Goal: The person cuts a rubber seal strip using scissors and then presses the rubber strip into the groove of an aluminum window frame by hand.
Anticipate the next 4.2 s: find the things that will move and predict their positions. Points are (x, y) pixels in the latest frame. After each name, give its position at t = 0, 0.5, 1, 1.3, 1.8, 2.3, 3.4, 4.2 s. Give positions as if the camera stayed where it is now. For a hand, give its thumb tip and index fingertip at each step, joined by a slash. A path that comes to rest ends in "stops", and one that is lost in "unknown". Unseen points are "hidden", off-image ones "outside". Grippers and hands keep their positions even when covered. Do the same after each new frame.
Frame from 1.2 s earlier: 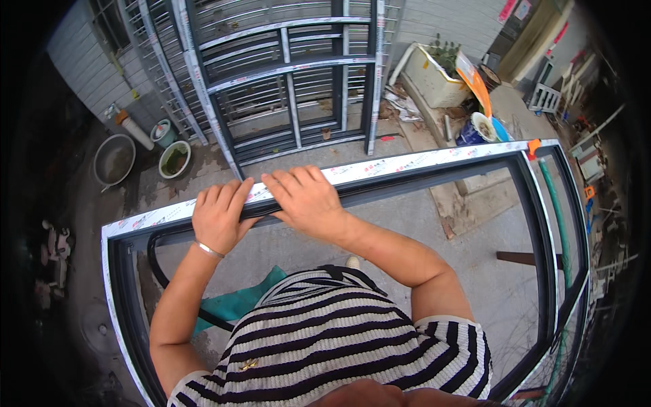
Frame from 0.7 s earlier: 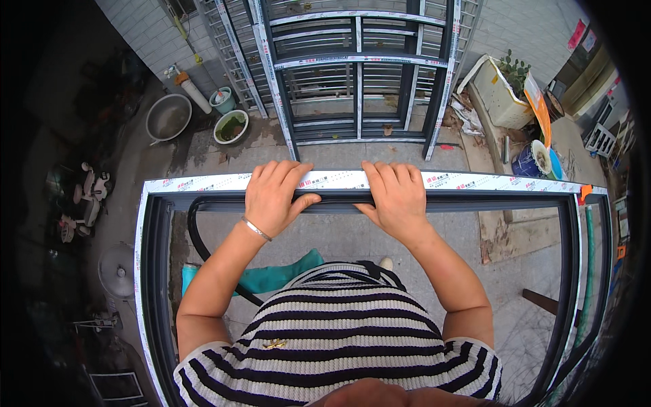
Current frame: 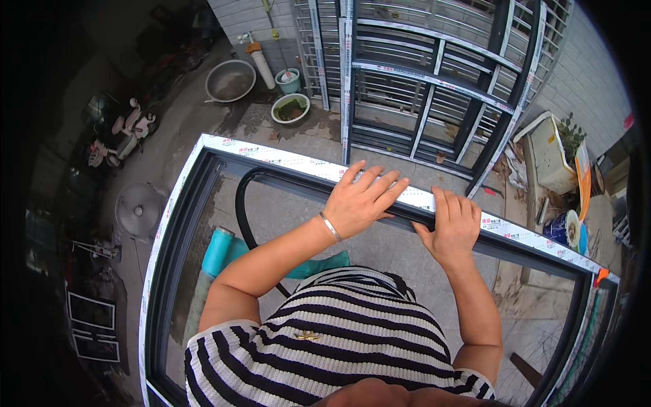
black rubber seal strip: (241, 201) (243, 201) (218, 229) (218, 229) (238, 206) hidden hidden (155, 220)
black-handled scissors: hidden hidden hidden hidden hidden hidden outside (566, 230)
left hand: (386, 216)/(403, 180) (393, 211)/(401, 175) (283, 189)/(272, 151) (237, 267)/(236, 267) (269, 297)/(266, 298) (365, 238)/(356, 230) (217, 193)/(206, 186) (156, 254)/(144, 234)
right hand: (415, 224)/(432, 187) (410, 218)/(423, 179) (425, 224)/(430, 184) (432, 220)/(436, 180) (409, 229)/(421, 184) (539, 251)/(538, 260) outside (491, 230)/(502, 198)

